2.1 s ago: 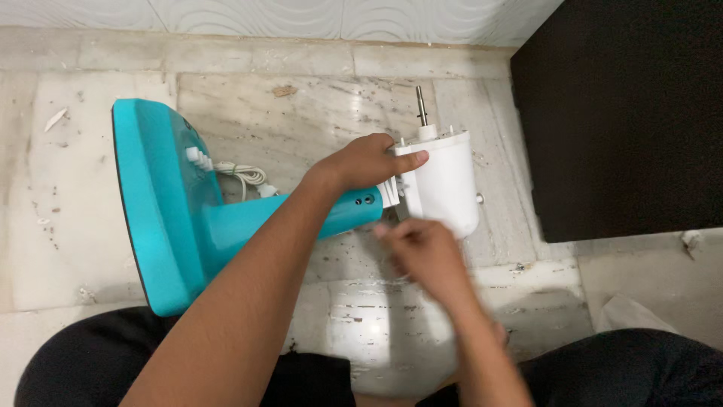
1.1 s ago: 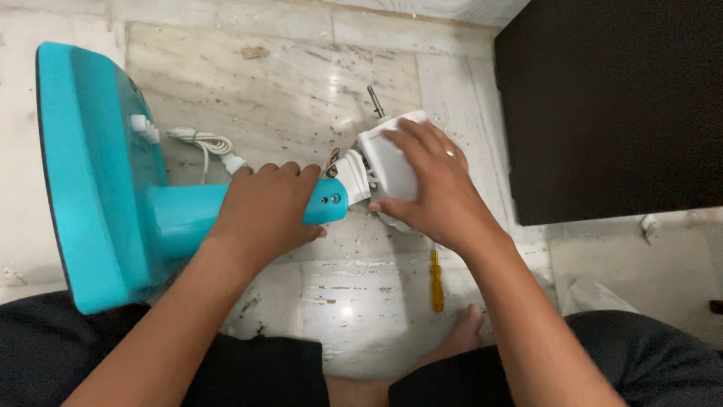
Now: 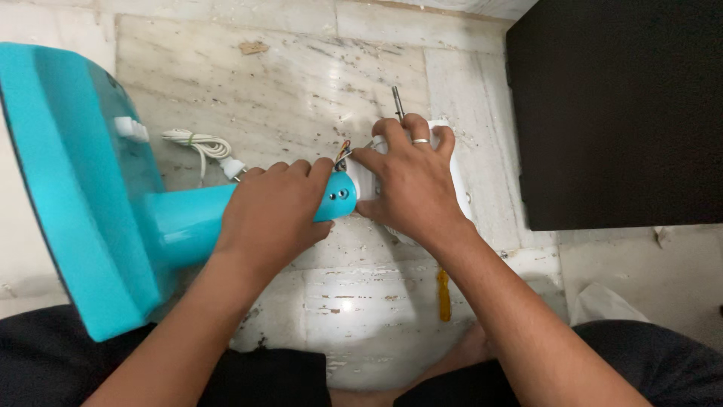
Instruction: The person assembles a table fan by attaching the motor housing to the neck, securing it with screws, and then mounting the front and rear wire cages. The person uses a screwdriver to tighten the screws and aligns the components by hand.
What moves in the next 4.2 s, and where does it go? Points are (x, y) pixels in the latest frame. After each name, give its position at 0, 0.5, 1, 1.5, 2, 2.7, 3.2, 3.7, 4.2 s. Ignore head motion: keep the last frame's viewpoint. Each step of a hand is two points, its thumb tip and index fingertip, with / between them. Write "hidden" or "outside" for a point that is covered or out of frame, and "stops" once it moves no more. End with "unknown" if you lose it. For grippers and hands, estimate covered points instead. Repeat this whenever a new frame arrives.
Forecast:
teal fan base with neck: (130, 209) (133, 212) (126, 182) (120, 173) (120, 171) (122, 173) (123, 171) (124, 169) (118, 166)
white fan motor housing: (424, 175) (423, 172) (417, 187) stops
left hand: (324, 227)/(322, 175) (328, 230)/(321, 185) (310, 227)/(318, 177) (305, 224)/(318, 174) (307, 223)/(315, 176) (307, 219)/(314, 173) (309, 217)/(314, 172) (307, 220)/(311, 173) (303, 220)/(312, 169)

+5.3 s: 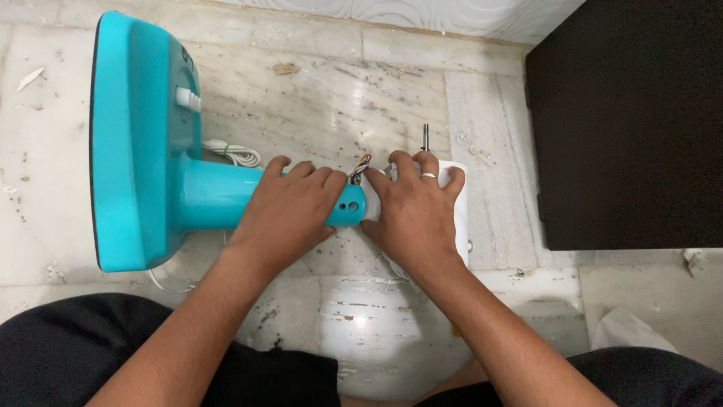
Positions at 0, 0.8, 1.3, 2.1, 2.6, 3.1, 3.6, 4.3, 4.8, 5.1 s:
white fan motor housing: (428, 215) (435, 217) (448, 235) stops
yellow screwdriver: (455, 331) (455, 331) (455, 331) (449, 208) (397, 225) (382, 224) (383, 227) (366, 248) (393, 230) (376, 243)
right hand: (370, 225)/(370, 175) (370, 223)/(373, 173) (476, 265)/(485, 262) (444, 211)/(441, 193) (396, 231)/(388, 214) (371, 226)/(373, 206) (365, 222)/(367, 210) (350, 238)/(362, 227) (376, 223)/(387, 218) (358, 235)/(370, 225)

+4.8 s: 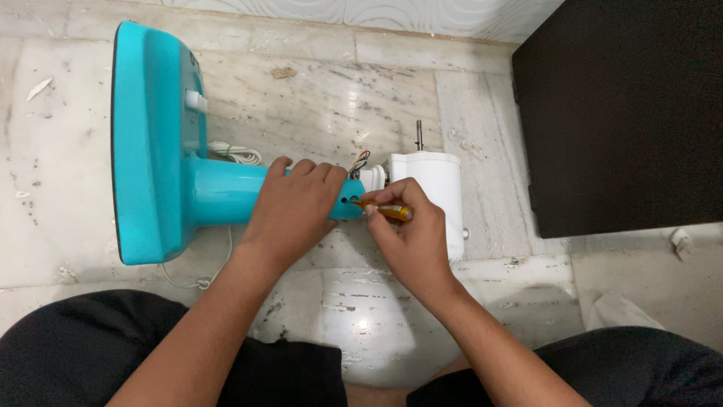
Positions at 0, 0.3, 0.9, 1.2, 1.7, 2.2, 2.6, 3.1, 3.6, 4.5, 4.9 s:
teal fan base with neck: (188, 172) (187, 172) (187, 164) (190, 163) (191, 159) (190, 150) (201, 155) (201, 156) (196, 155) stops
yellow screwdriver: (384, 209) (368, 222) (374, 220) (378, 213) (376, 208) (373, 185) (360, 179) (367, 182) (376, 200) (386, 182) (376, 190)
right hand: (371, 209)/(380, 204) (353, 221)/(364, 211) (360, 221)/(366, 211) (363, 215)/(370, 207) (367, 214)/(379, 203) (355, 197)/(359, 186) (341, 190)/(355, 184) (351, 195)/(358, 193) (358, 209)/(359, 199) (372, 183)/(376, 180) (358, 198)/(358, 194)

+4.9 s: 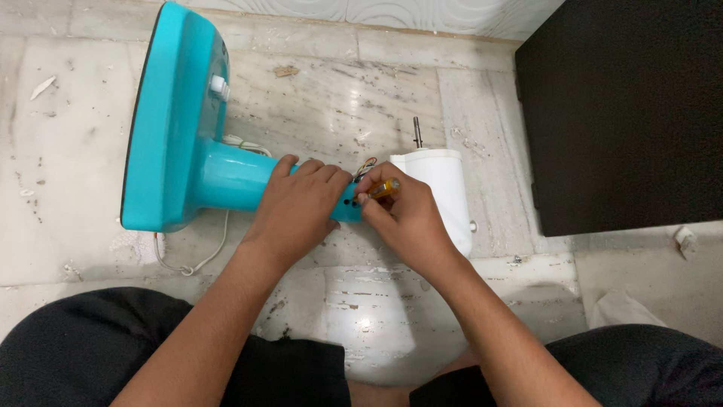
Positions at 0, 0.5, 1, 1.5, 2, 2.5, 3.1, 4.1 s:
teal fan base with neck: (202, 154) (202, 154) (204, 155) (204, 153) (203, 153) (204, 154) (200, 149) (224, 148)
yellow screwdriver: (380, 191) (378, 203) (383, 206) (371, 216) (379, 210) (351, 229) (387, 196) (410, 187)
left hand: (332, 224)/(345, 185) (332, 222)/(346, 183) (329, 220)/(345, 184) (332, 220)/(347, 183) (332, 220)/(346, 181) (332, 216)/(344, 182) (329, 220)/(346, 180) (323, 220)/(325, 180)
right hand: (362, 199)/(362, 195) (360, 210)/(360, 201) (365, 210)/(365, 202) (357, 218)/(357, 206) (364, 213)/(366, 206) (340, 224)/(344, 213) (370, 202)/(372, 197) (379, 186)/(372, 186)

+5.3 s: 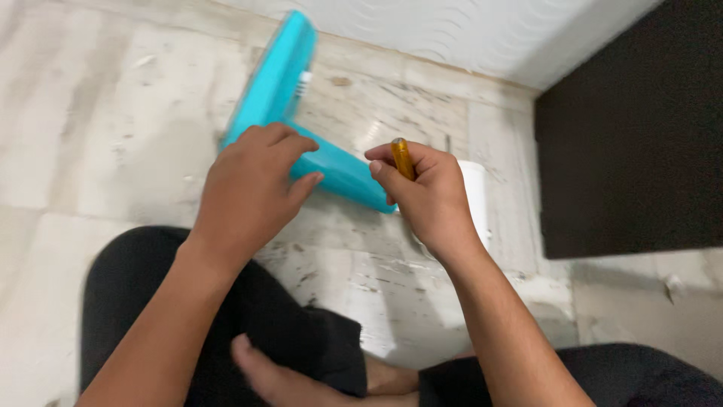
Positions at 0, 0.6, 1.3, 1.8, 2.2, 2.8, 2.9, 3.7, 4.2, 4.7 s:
yellow screwdriver: (402, 162) outside outside outside outside (30, 334) (89, 298) (432, 150) (411, 155) (419, 155)
long metal screw: hidden outside outside outside outside (203, 299) (225, 281) (387, 153) (381, 163) (390, 164)
left hand: (315, 180)/(312, 151) outside outside outside outside/(42, 406) outside (30, 350)/(29, 346) (376, 140)/(380, 154) (372, 142)/(377, 153) (357, 144)/(364, 168)
right hand: (372, 166)/(367, 164) outside outside outside outside outside (34, 334)/(45, 321) (396, 152)/(399, 147) (389, 153)/(386, 155) (393, 160)/(395, 155)

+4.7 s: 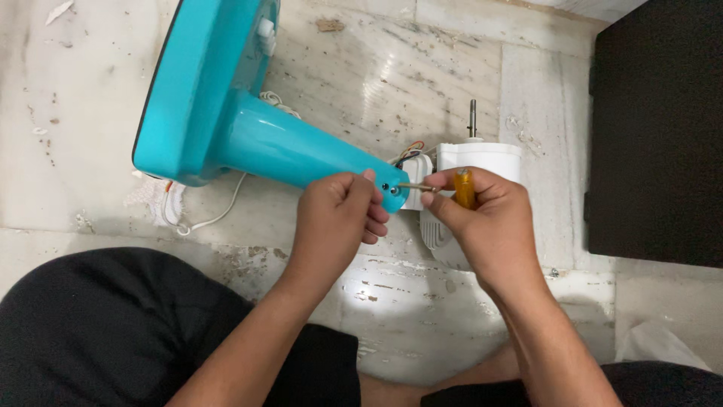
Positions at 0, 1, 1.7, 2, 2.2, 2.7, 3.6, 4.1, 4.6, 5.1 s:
teal fan base with neck: (239, 119) (239, 120) (234, 118) (233, 119) (235, 116) (241, 115) (252, 110) (248, 113) stops
yellow screwdriver: (464, 192) (407, 186) (396, 191) (399, 197) (410, 192) (410, 198) (486, 187) (452, 183) (447, 189) (446, 185)
long metal screw: (417, 187) hidden hidden hidden hidden (398, 181) stops
left hand: (372, 171)/(381, 206) (343, 189)/(368, 184) (344, 188)/(367, 182) (343, 188)/(365, 180) (342, 187)/(367, 181) (347, 187)/(371, 179) (376, 197)/(381, 189) (382, 195)/(384, 183) stops
right hand: (425, 196)/(427, 187) (409, 196)/(404, 176) (405, 197)/(399, 179) (406, 203)/(397, 183) (414, 203)/(404, 180) (410, 207)/(404, 189) (490, 144)/(473, 160) (446, 166)/(450, 175) (428, 184)/(433, 181) (427, 188)/(440, 174)

